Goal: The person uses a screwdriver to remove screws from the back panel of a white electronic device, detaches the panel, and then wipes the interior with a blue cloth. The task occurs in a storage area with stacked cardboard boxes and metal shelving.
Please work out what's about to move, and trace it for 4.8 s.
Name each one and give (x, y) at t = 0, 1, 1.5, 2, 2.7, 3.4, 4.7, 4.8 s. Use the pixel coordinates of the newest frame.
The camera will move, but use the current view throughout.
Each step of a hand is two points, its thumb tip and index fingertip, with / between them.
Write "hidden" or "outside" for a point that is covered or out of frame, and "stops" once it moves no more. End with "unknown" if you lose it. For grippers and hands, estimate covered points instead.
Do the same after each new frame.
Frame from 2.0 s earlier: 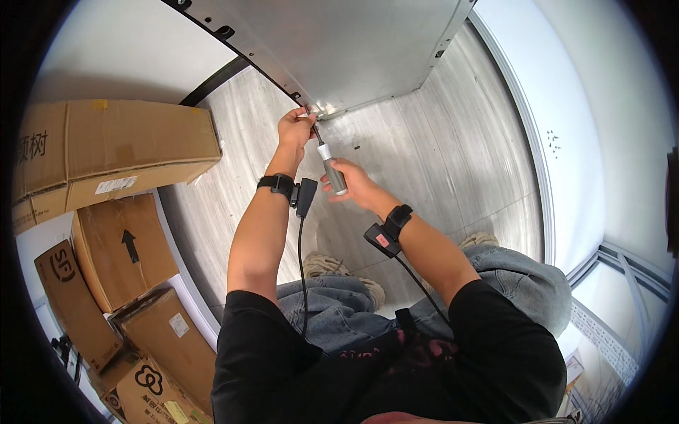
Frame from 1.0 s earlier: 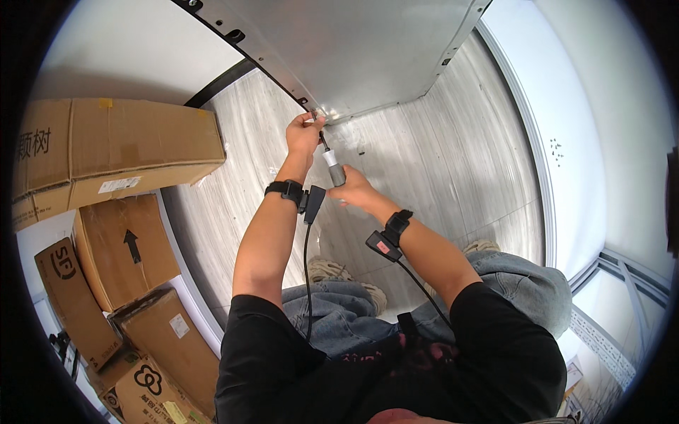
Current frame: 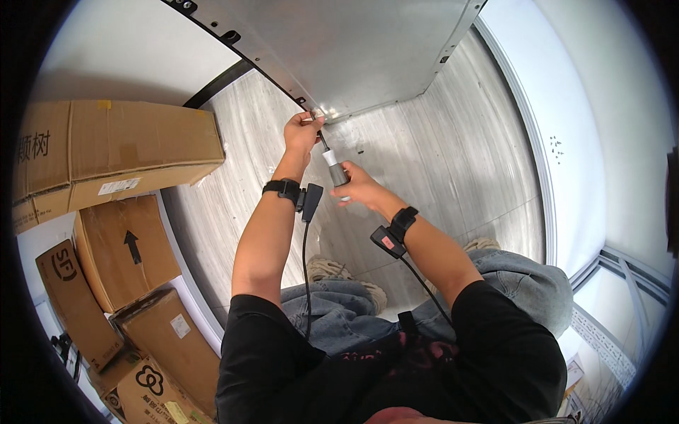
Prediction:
screwdriver with gray and white handle: (332, 162) (331, 165) (332, 165) (334, 163) (337, 170) (547, 95) (550, 209) (550, 206)
small dark screw: hidden hidden hidden hidden (319, 114) (474, 58) hidden hidden
left hand: (321, 119)/(316, 115) (312, 117)/(315, 113) (316, 114)/(318, 112) (313, 112)/(317, 112) (313, 114)/(323, 114) (471, 56)/(474, 59) (542, 156)/(543, 151) (540, 151)/(541, 146)
right hand: (334, 190)/(332, 172) (330, 197)/(330, 177) (331, 196)/(331, 177) (333, 197)/(334, 181) (338, 194)/(339, 181) (552, 92)/(558, 116) (554, 213)/(547, 216) (554, 210)/(547, 214)

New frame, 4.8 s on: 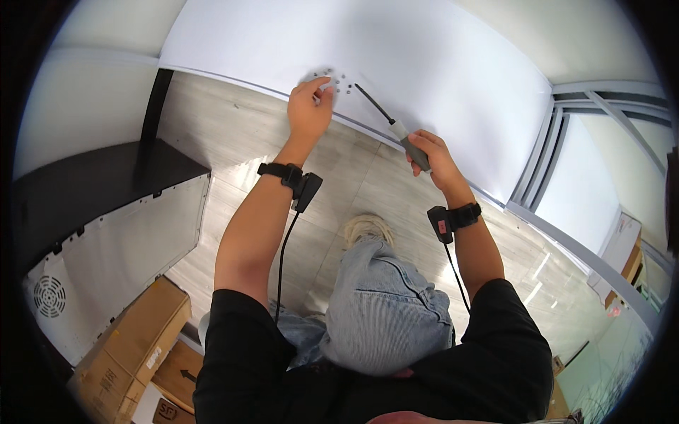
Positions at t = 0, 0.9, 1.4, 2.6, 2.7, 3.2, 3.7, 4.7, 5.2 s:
screwdriver with gray and white handle: (402, 134) (230, 267) (235, 258) (236, 244) stops
left hand: (329, 90)/(326, 81) (206, 239)/(211, 224) (204, 228)/(210, 219) (205, 223)/(203, 217) (206, 224)/(203, 217) (207, 226)/(203, 218) (207, 225)/(204, 218) (202, 226)/(202, 218) (198, 225)/(201, 218)
right hand: (411, 135)/(407, 144) (230, 272)/(249, 261) (242, 267)/(248, 260) (244, 262)/(247, 243) (246, 264)/(247, 244) (243, 273)/(246, 253) stops

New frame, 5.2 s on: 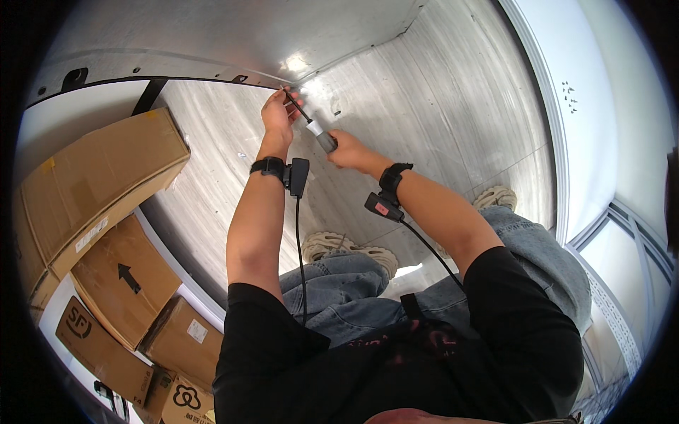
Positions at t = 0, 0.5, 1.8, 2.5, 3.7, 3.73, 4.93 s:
screwdriver with gray and white handle: (317, 131) (315, 134) (314, 135) (341, 136) (574, 143) (574, 142) (569, 132)
small dark screw: (284, 90) (285, 90) (283, 90) (301, 91) hidden hidden hidden
left hand: (281, 92)/(288, 88) (281, 90)/(288, 88) (282, 91)/(288, 88) (297, 91)/(306, 89) (551, 79)/(548, 79) (551, 78)/(547, 77) (513, 93)/(519, 83)
right hand: (323, 159)/(325, 144) (317, 159)/(322, 146) (317, 165)/(325, 148) (349, 159)/(350, 148) (579, 148)/(570, 153) (579, 148)/(570, 154) (577, 143)/(571, 139)

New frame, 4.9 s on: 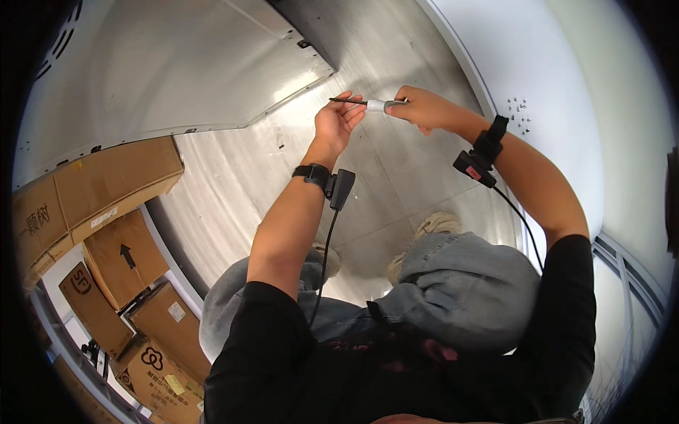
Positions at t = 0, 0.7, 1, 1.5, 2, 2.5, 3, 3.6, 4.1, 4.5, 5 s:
screwdriver with gray and white handle: (381, 106) (334, 135) (332, 134) (332, 136) (330, 136) (326, 139) stops
left hand: (339, 102)/(349, 93) (313, 100)/(319, 99) (315, 98)/(320, 98) (316, 99)/(319, 101) (320, 103)/(317, 104) (318, 106)/(316, 104) stops
right hand: (388, 111)/(402, 114) (339, 143)/(339, 148) (338, 142)/(335, 147) (340, 141)/(334, 148) (329, 148)/(339, 145) (325, 155)/(334, 149) (329, 160)/(337, 147) (328, 160)/(336, 151) (320, 164)/(332, 152) stops

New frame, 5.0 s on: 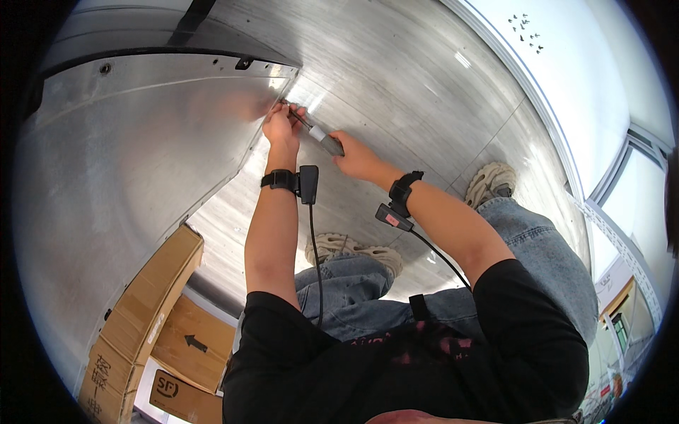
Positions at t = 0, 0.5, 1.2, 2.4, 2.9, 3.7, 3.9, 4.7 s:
screwdriver with gray and white handle: (321, 136) (321, 138) (320, 139) (321, 136) (322, 136) (321, 143) (328, 141) (470, 93)
small dark screw: hidden (284, 101) (284, 103) (282, 102) (280, 102) (284, 106) (291, 99) (470, 9)
left hand: (288, 103)/(285, 102) (287, 106)/(287, 102) (284, 109)/(287, 103) (283, 107)/(287, 102) (278, 106)/(287, 103) (282, 107)/(290, 105) (288, 102)/(294, 98) (468, 12)/(467, 9)
right hand: (331, 159)/(331, 136) (331, 160)/(330, 139) (330, 161)/(329, 146) (329, 155)/(334, 133) (328, 152)/(336, 132) (324, 162)/(330, 149) (331, 158)/(336, 147) (472, 103)/(467, 100)

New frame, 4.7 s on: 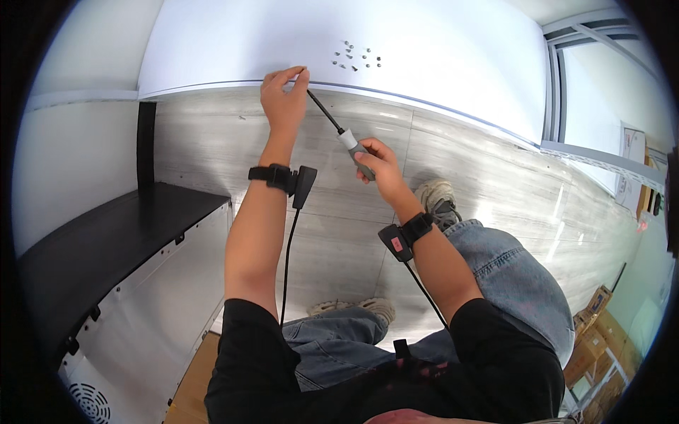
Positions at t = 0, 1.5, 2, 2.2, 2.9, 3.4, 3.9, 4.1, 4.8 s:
screwdriver with gray and white handle: (351, 144) (278, 265) (273, 263) (272, 264) (275, 259) (274, 261) stops
left hand: (305, 73)/(304, 69) (237, 252)/(237, 245) (238, 252)/(237, 249) (239, 252)/(237, 249) (242, 246)/(239, 248) stops
right hand: (356, 153)/(354, 150) (284, 268)/(290, 264) (283, 264)/(288, 267) (282, 263)/(287, 269) (286, 271)/(288, 253) (292, 275)/(283, 252) (292, 277)/(286, 257) (291, 278)/(287, 258) (289, 280)/(288, 271)

